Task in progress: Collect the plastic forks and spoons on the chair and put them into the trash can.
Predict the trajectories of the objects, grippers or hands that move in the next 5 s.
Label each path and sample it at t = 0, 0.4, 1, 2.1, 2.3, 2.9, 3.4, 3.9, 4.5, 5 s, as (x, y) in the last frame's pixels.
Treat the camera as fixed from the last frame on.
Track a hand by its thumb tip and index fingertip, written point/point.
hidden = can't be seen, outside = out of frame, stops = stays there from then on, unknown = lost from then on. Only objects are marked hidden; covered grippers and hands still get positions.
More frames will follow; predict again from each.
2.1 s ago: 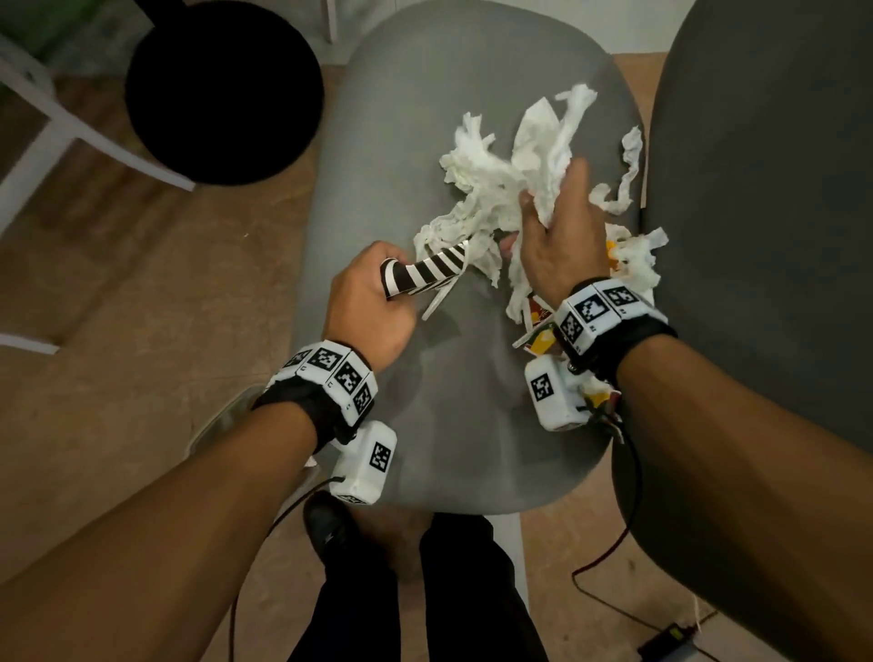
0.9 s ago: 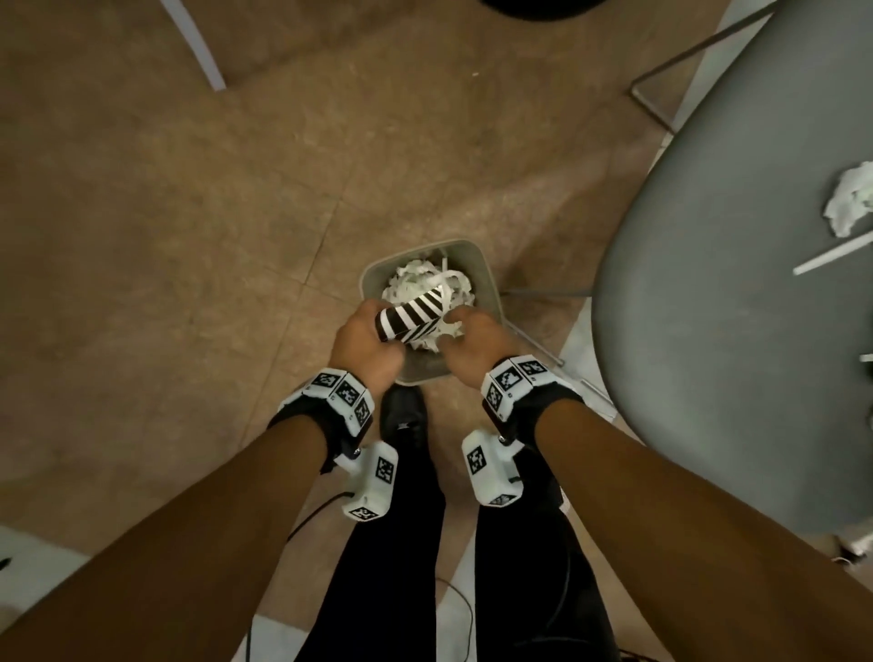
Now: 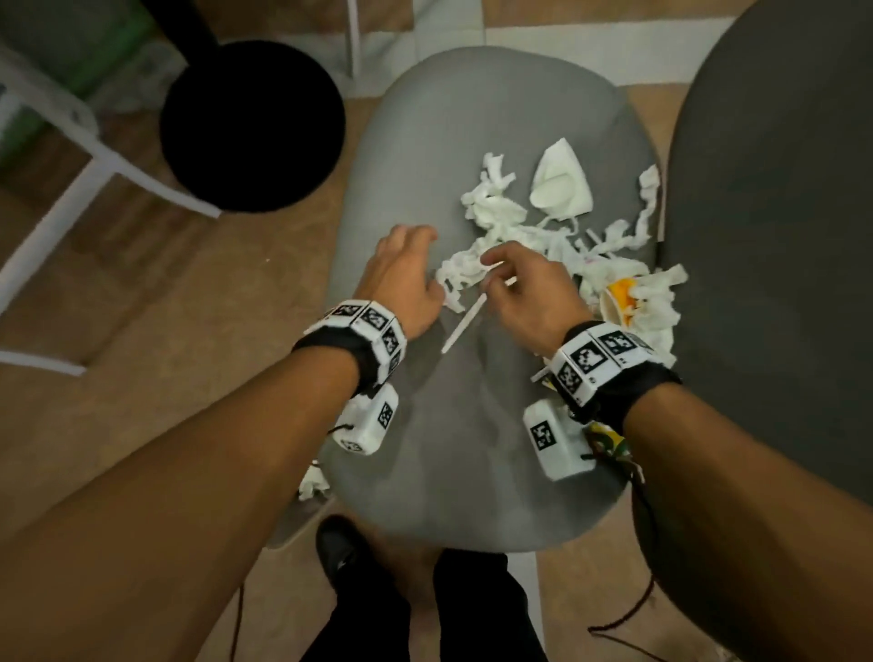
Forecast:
crumpled white tissue: (477, 252) (494, 261) (427, 308) (225, 504) (233, 493) hidden hidden hidden hidden hidden
flattened white paper cup: (561, 182) (561, 182) (525, 190) (260, 496) hidden hidden hidden hidden hidden hidden
white plastic fork with tissue scrap: (467, 321) (467, 321) (467, 321) (467, 321) (467, 321) (467, 321) (490, 310) (455, 307) (393, 318) (331, 370)
small twisted white tissue: (488, 179) (488, 179) (488, 179) (488, 179) (488, 179) (488, 179) (488, 179) (488, 179) (453, 206) (362, 218)
long branching tissue strip: (546, 296) (546, 296) (546, 296) (546, 296) (546, 296) (546, 296) (546, 296) (521, 268) (470, 275) (460, 281)
left hand: (432, 282)/(433, 238) (472, 272)/(484, 249) (401, 294)/(405, 295) (198, 517)/(216, 512) (234, 520)/(240, 488) (307, 363)/(319, 361) (466, 315)/(488, 290) (441, 319)/(443, 304) (391, 333)/(387, 324) (337, 382)/(330, 375)
right hand: (492, 279)/(483, 265) (569, 220)/(585, 191) (555, 208)/(549, 205) (257, 526)/(279, 486) (242, 535)/(254, 512) (368, 343)/(356, 339) (594, 224)/(603, 198) (531, 245)/(536, 246) (470, 215)/(472, 211) (364, 232)/(371, 222)

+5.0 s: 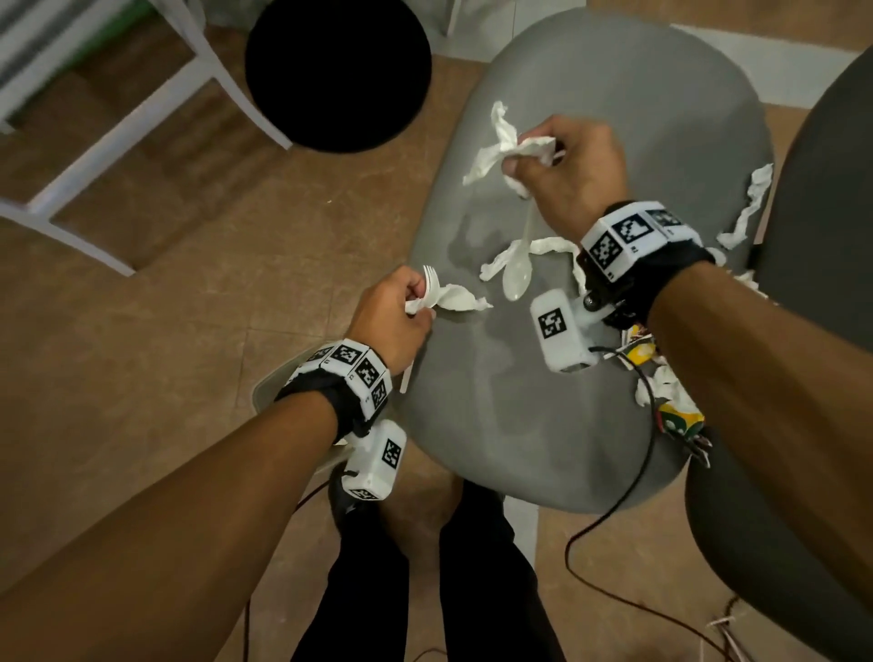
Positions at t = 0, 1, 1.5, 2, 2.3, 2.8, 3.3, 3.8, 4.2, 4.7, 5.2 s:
white plastic fork with tissue scrap: (430, 296) (288, 419) hidden hidden hidden hidden hidden hidden hidden hidden hidden
small twisted white tissue: (502, 146) (320, 402) hidden hidden hidden hidden hidden hidden hidden hidden hidden
long branching tissue strip: (543, 250) (543, 250) (543, 250) (564, 238) (577, 254) (575, 256) (466, 280) (293, 399) (293, 413) hidden hidden
short twisted tissue strip: (749, 207) (749, 207) (749, 207) (749, 207) (763, 177) (730, 238) (585, 221) (333, 385) (325, 418) hidden hidden
white plastic utensil: hidden hidden (642, 254) (642, 254) (642, 254) (642, 252) (576, 159) (293, 346) hidden hidden hidden
large white tissue wad: (700, 351) (700, 351) (700, 351) (700, 351) (700, 351) (700, 351) (700, 351) (700, 351) (700, 351) (700, 351) (687, 324)
left hand: (430, 311)/(427, 301) (288, 433)/(282, 422) (323, 375)/(327, 357) (587, 296)/(601, 250) (583, 279)/(582, 277) (582, 280)/(580, 279) (466, 309)/(478, 310) (271, 416)/(276, 408) (277, 437)/(271, 417) (339, 340)/(347, 325) (645, 324)/(659, 276)
right hand: (507, 158)/(515, 150) (322, 421)/(328, 404) (340, 373)/(330, 362) (665, 234)/(650, 226) (738, 211)/(739, 193) (687, 271)/(689, 266) (565, 225)/(579, 223) (302, 395)/(313, 391) (304, 438)/(308, 419) (449, 286)/(438, 284) (700, 343)/(726, 310)

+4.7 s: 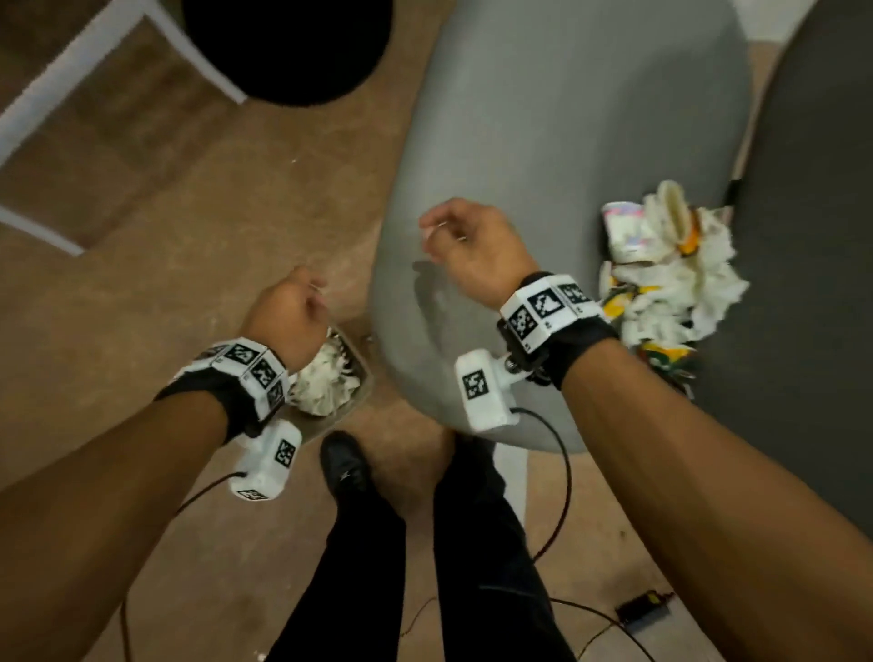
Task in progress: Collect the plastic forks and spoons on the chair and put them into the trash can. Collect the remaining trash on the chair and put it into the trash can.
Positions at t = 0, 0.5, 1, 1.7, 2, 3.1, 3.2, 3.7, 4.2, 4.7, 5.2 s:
pink-and-blue patterned paper cup: (628, 232) (629, 233) (582, 222) (395, 259) (272, 329) (297, 395) stops
large white tissue wad: (682, 287) (659, 264) (616, 256) (459, 238) (307, 297) (298, 354) stops
crushed orange paper cup: (682, 225) (678, 219) (665, 204) (651, 212) stops
tiny white tissue scrap: hidden hidden hidden (495, 345) (343, 392) hidden hidden (367, 374) (355, 379) (284, 372) hidden
left hand: (318, 304)/(325, 288) (627, 264)/(639, 215) (580, 207)/(596, 190) (373, 265)/(382, 241) (245, 344)/(253, 321) (257, 421)/(261, 405) (239, 421)/(243, 402) (242, 405)/(237, 386) (240, 408)/(217, 386) (259, 435)/(228, 405) (256, 380)/(250, 358)
right hand: (430, 236)/(418, 234) (680, 280)/(703, 246) (667, 259)/(655, 233) (492, 257)/(472, 221) (315, 317)/(295, 288) (384, 363)/(379, 352) (388, 373)/(386, 361) (364, 381)/(367, 368) (352, 392)/(364, 381) (281, 374)/(276, 377) (309, 350)/(300, 343)

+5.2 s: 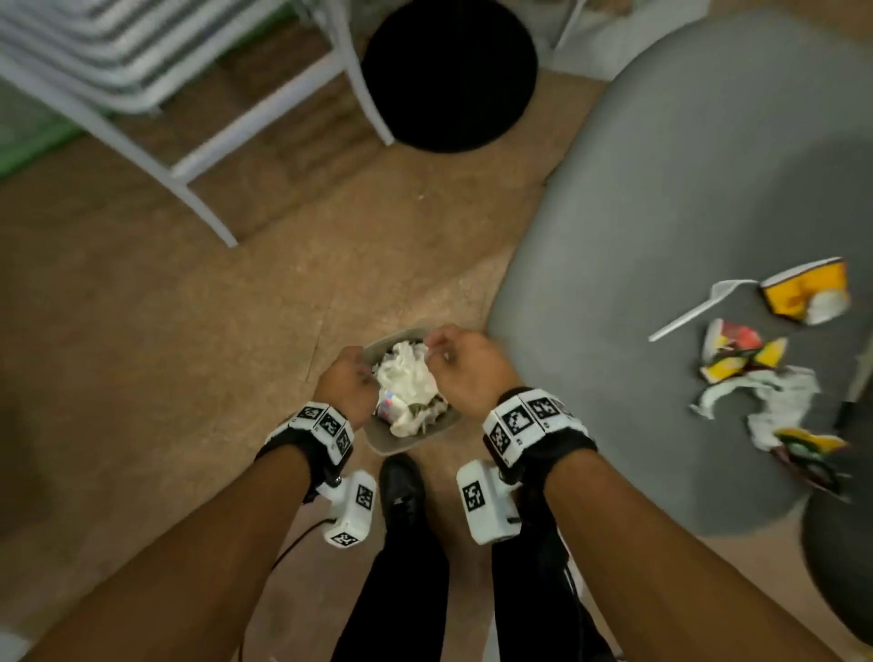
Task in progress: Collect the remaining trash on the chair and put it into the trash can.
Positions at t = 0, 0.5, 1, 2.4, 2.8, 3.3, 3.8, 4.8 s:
crushed orange paper cup: (806, 291) (806, 291) (806, 291) (710, 323) (630, 312) (399, 353) (409, 363) (412, 369)
crushed red-and-yellow paper cup: (738, 351) (760, 357) hidden (667, 368) (581, 355) (376, 390) (389, 403) hidden
ragged white tissue: (771, 399) (771, 399) (734, 373) (711, 383) (626, 368) (386, 412) (396, 408) hidden
crushed green-and-yellow paper cup: (812, 456) (812, 456) (812, 456) (812, 456) (812, 456) (812, 456) (802, 448) (783, 432)
white plastic fork: (703, 308) (703, 308) (703, 308) (703, 308) (703, 308) (703, 308) (703, 308) (670, 304)
left hand: (368, 376)/(365, 355) (781, 398)/(794, 331) (703, 359)/(728, 339) (695, 370)/(720, 349) (600, 366)/(622, 335) (377, 393)/(375, 368) (377, 396)/(374, 371) (670, 353)/(676, 347)
right hand: (432, 355)/(422, 348) (863, 354)/(841, 341) (759, 398)/(761, 363) (721, 341)/(716, 315) (633, 330)/(632, 320) (377, 364)/(387, 352) (387, 374)/(403, 357) (793, 442)/(796, 415)

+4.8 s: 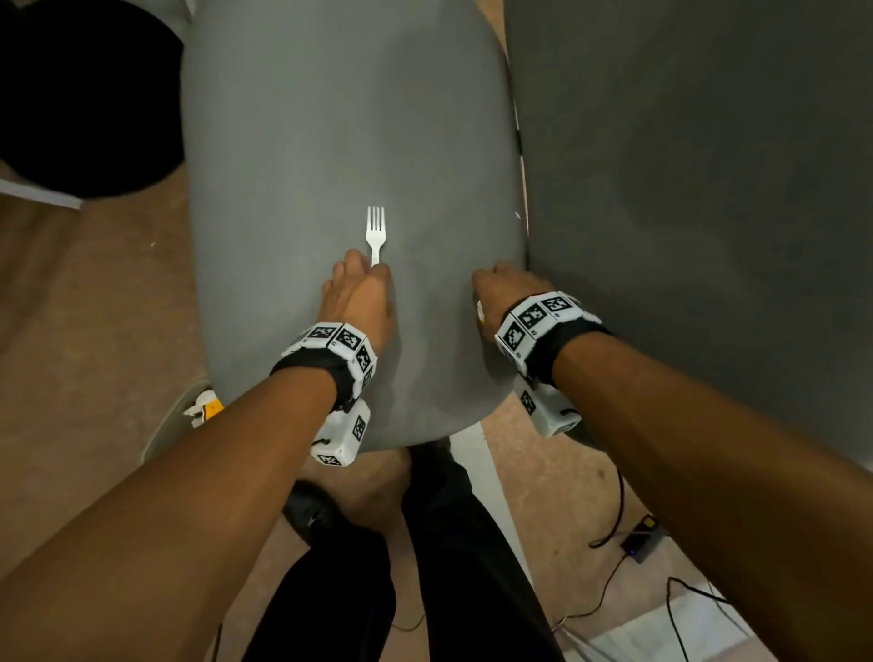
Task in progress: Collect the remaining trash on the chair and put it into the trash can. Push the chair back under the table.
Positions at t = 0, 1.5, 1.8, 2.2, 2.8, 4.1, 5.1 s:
crushed green-and-yellow paper cup: (482, 313) (200, 490) hidden hidden hidden hidden hidden
left hand: (374, 298)/(382, 288) (172, 490)/(157, 467) (173, 494)/(161, 470) (124, 628)/(136, 598) outside outside unknown
right hand: (487, 317)/(485, 293) (260, 453)/(231, 429) (250, 451)/(225, 425) (199, 551)/(203, 524) outside outside unknown

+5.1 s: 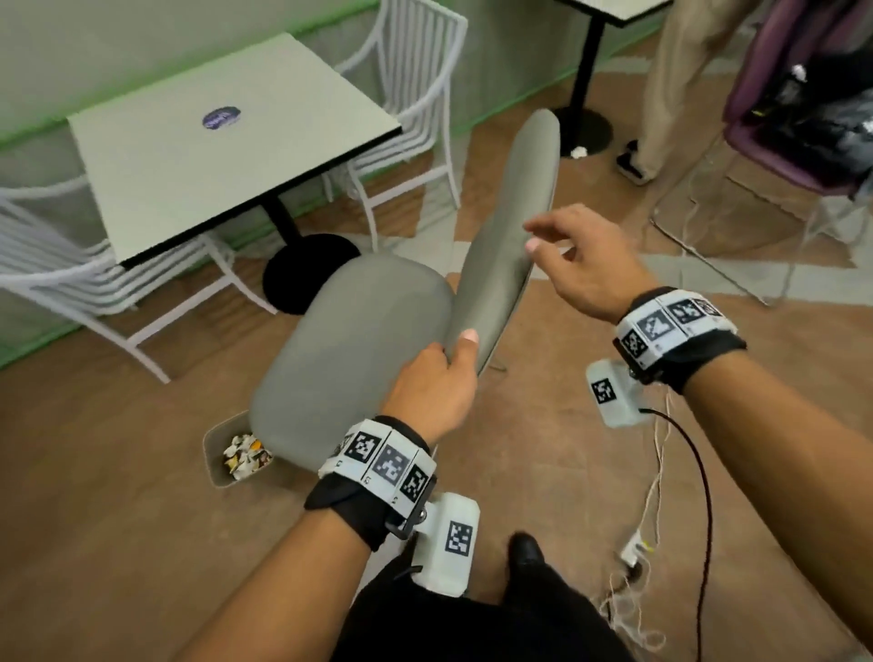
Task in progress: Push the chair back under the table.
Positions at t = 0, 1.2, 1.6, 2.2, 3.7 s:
gray padded chair: (362, 355) (383, 323) (383, 340) (373, 319) (244, 165)
left hand: (472, 325)/(462, 369) (366, 354)/(350, 402) (285, 397)/(280, 439) (279, 393)/(279, 420) (148, 179)/(152, 205)
right hand: (533, 241)/(526, 230) (476, 265)/(504, 287) (461, 301)/(481, 312) (497, 245)/(521, 261) (329, 111)/(352, 123)

